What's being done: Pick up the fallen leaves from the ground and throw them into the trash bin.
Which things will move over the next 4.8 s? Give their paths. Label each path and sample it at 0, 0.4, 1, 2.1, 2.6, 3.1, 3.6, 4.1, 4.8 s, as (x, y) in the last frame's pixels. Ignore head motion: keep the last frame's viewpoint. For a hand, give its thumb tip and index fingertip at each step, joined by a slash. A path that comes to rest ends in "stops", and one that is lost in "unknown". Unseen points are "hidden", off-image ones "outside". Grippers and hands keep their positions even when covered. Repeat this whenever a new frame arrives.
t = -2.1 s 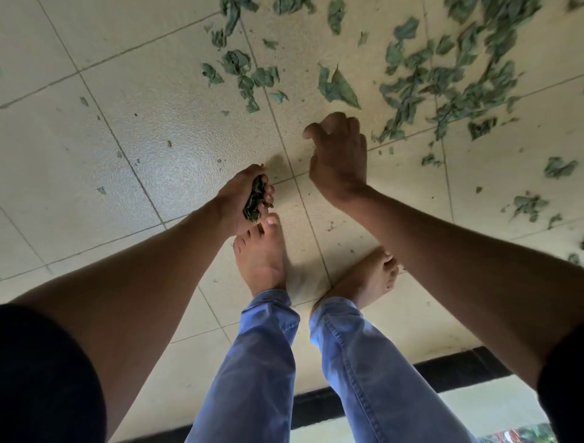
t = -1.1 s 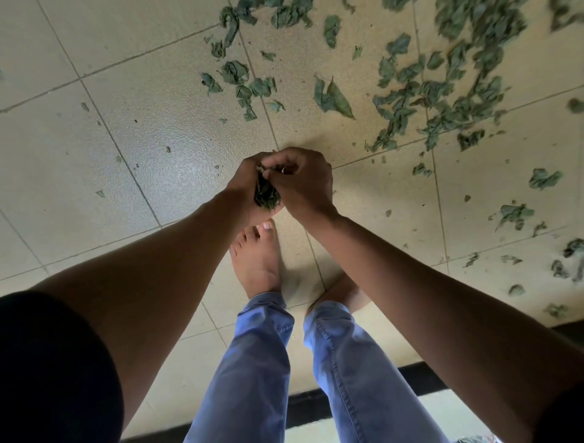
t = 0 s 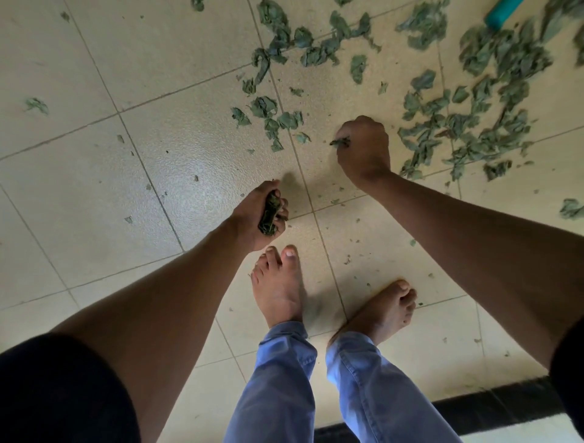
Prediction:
bunch of dried green leaves: (270, 212) (275, 204) (258, 196) hidden (255, 208) (264, 220) (160, 178) (2, 176) outside
large pointed green leaf: (339, 142) (272, 175) (247, 179) hidden hidden hidden hidden hidden hidden
clump of crumpled leaves: (274, 117) (274, 117) (274, 117) (269, 128) (279, 142) (223, 215) hidden hidden hidden
left hand: (283, 187)/(276, 200) (249, 228)/(254, 226) (287, 254)/(280, 249) unknown
right hand: (347, 144)/(338, 142) (272, 180)/(269, 174) (257, 180)/(248, 177) (290, 143)/(259, 101) (284, 146)/(271, 138) (227, 223)/(217, 205) outside outside unknown

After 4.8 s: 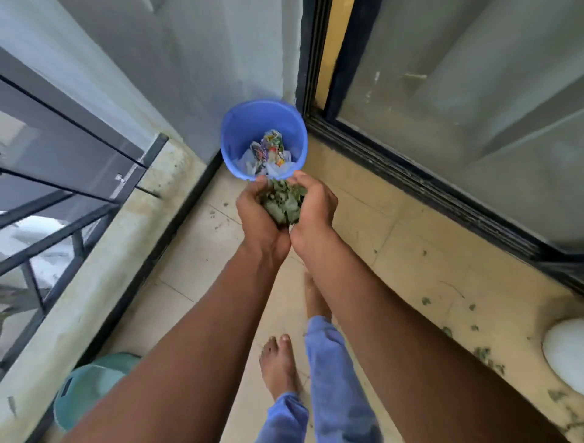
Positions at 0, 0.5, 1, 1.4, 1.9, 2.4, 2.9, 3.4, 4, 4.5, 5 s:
bunch of dried green leaves: (283, 201) (268, 153) (268, 153) (268, 153) hidden hidden hidden hidden hidden hidden hidden
bunch of dried green leaves: hidden hidden hidden hidden hidden hidden hidden (394, 369) (403, 366) (406, 380) (408, 379)
clump of curled leaves: (446, 339) (446, 339) (446, 339) (446, 339) (446, 339) (446, 339) (446, 339) (446, 339) (446, 334) (424, 377) hidden
left hand: (273, 171)/(291, 159) (286, 285)/(280, 288) (284, 199)/(291, 197) (332, 321)/(336, 322) (404, 422)/(402, 426) (387, 396)/(387, 400) (388, 368)/(387, 372) (389, 353)/(402, 369) (403, 356)/(413, 366) (410, 369)/(419, 379) (410, 373)/(416, 379)
right hand: (288, 182)/(287, 179) (290, 106)/(273, 121) (309, 187)/(302, 192) (369, 334)/(361, 330) (427, 436)/(425, 428) (413, 397)/(413, 388) (418, 367)/(405, 354) (400, 371)/(399, 369) (452, 357)/(445, 338) (425, 377)/(422, 375) (451, 386)/(448, 371)

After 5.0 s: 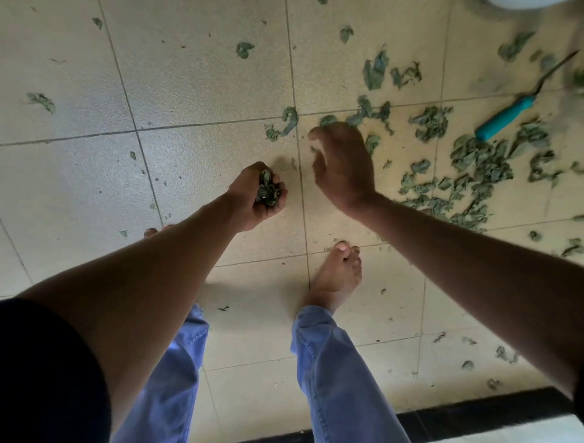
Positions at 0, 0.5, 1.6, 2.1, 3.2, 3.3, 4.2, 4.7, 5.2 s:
bunch of dried green leaves: (267, 189) (273, 209) (246, 189) (233, 195) (281, 199) (290, 199) (300, 199) (310, 207) (330, 210)
clump of wilted leaves: (330, 121) (331, 149) hidden hidden hidden hidden hidden hidden hidden
curled leaf pair: (283, 124) (283, 124) (283, 124) (273, 137) hidden hidden hidden hidden hidden
clump of wilted leaves: (374, 111) (374, 111) (374, 111) (374, 111) (374, 111) (374, 111) (331, 165) (313, 196) hidden
left hand: (271, 178)/(274, 181) (276, 197)/(281, 201) (249, 174)/(258, 177) (238, 177)/(243, 183) (285, 183)/(288, 185) (295, 183)/(296, 186) (306, 181)/(313, 187) (316, 190)/(323, 190) (338, 193)/(339, 201)
right hand: (328, 152)/(317, 133) (352, 145)/(337, 136) (267, 151)/(268, 148) (290, 133)/(274, 128) (322, 178)/(307, 169) (357, 167)/(343, 137) (324, 168)/(327, 164) (330, 202)/(320, 192) (419, 187)/(417, 161)

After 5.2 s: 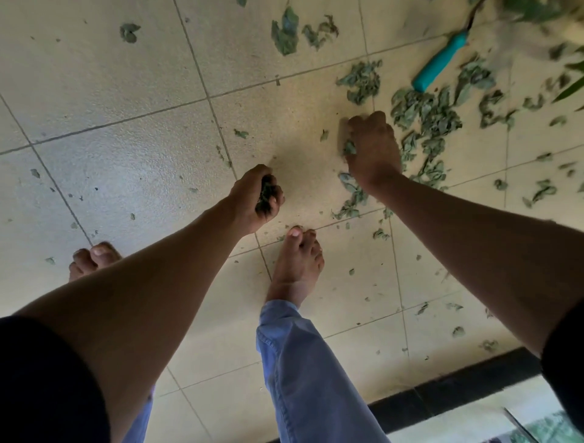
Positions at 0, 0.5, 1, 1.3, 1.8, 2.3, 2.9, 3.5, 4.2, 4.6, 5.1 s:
bunch of dried green leaves: (266, 195) (279, 196) (295, 187) (300, 194) (300, 205) (279, 194) (262, 199) (280, 212) (277, 226) (205, 202) outside
clump of small leaves: (350, 147) (301, 168) hidden hidden hidden hidden hidden hidden hidden hidden hidden
left hand: (272, 175)/(271, 182) (286, 175)/(289, 183) (303, 170)/(306, 176) (309, 176)/(311, 185) (311, 186)/(314, 192) (295, 174)/(296, 178) (273, 174)/(283, 180) (293, 191)/(288, 200) (288, 204)/(284, 215) (221, 169)/(230, 178) outside
right hand: (361, 153)/(353, 125) (298, 173)/(300, 165) (335, 168)/(331, 156) (351, 178)/(357, 140) (327, 178)/(327, 174) (304, 180)/(292, 181) (330, 148)/(321, 144) (333, 207)/(327, 185) (334, 211)/(326, 208) (217, 194)/(192, 194) outside

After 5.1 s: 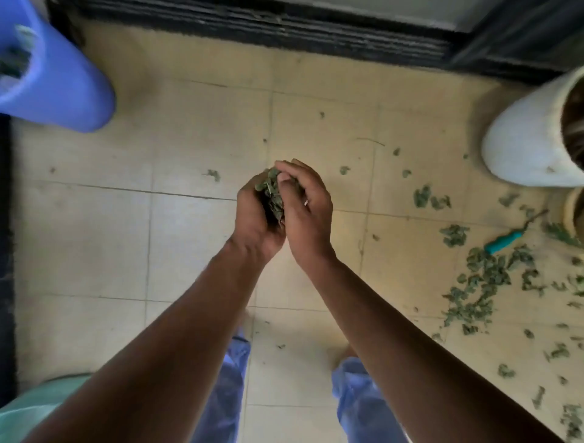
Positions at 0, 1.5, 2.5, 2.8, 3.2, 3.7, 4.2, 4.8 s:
bunch of dried green leaves: (275, 194) (316, 219) (257, 226) (216, 239) (207, 248) (212, 251) (239, 253) (333, 239)
ragged light green leaf: (213, 174) (213, 174) (213, 174) (216, 176) (225, 192) (237, 214) (253, 242) hidden
left hand: (277, 179)/(292, 177) (319, 206)/(328, 203) (249, 201)/(255, 214) (212, 216)/(209, 230) (203, 224)/(199, 239) (207, 229)/(204, 243) (233, 228)/(234, 241) (330, 215)/(347, 221)
right hand: (287, 181)/(280, 168) (357, 183)/(349, 171) (262, 179)/(254, 175) (223, 180)/(208, 170) (229, 185)/(224, 189) (252, 231)/(246, 233) (249, 241)/(250, 233) (340, 229)/(334, 232)

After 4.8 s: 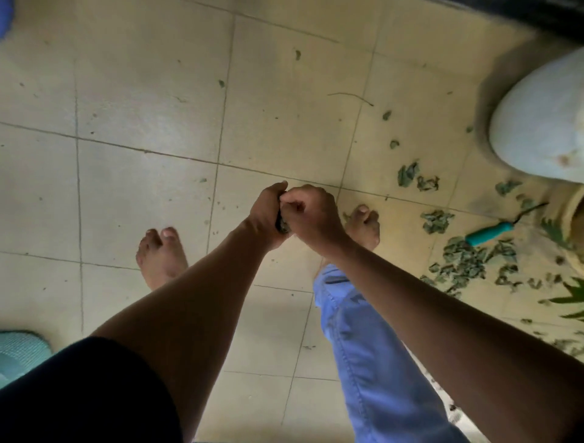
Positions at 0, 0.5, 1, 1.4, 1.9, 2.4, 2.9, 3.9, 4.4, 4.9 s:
bunch of dried green leaves: (281, 219) (337, 206) (350, 202) (360, 196) (343, 178) (326, 187) (330, 180) (314, 180) (321, 185) (334, 197)
green and brown leaf clump: (416, 178) (416, 178) (401, 177) (369, 174) hidden hidden hidden hidden hidden hidden
thin curved twig: (351, 94) (351, 94) (351, 94) (351, 94) (351, 94) (351, 94) (351, 94) (351, 95) (344, 137) hidden
left hand: (284, 188)/(299, 200) (349, 185)/(343, 193) (362, 183)/(359, 190) (364, 161)/(386, 181) (349, 154)/(354, 166) (334, 167)/(333, 172) (337, 162)/(340, 169) (323, 155)/(321, 164) (325, 152)/(327, 165) (349, 163)/(343, 180)
right hand: (290, 209)/(282, 212) (401, 189)/(411, 177) (406, 181)/(403, 174) (373, 180)/(370, 180) (365, 161)/(358, 156) (409, 139)/(394, 123) (359, 151)/(360, 146) (375, 109)/(372, 96) (350, 167)/(352, 168) (356, 210)/(351, 223)

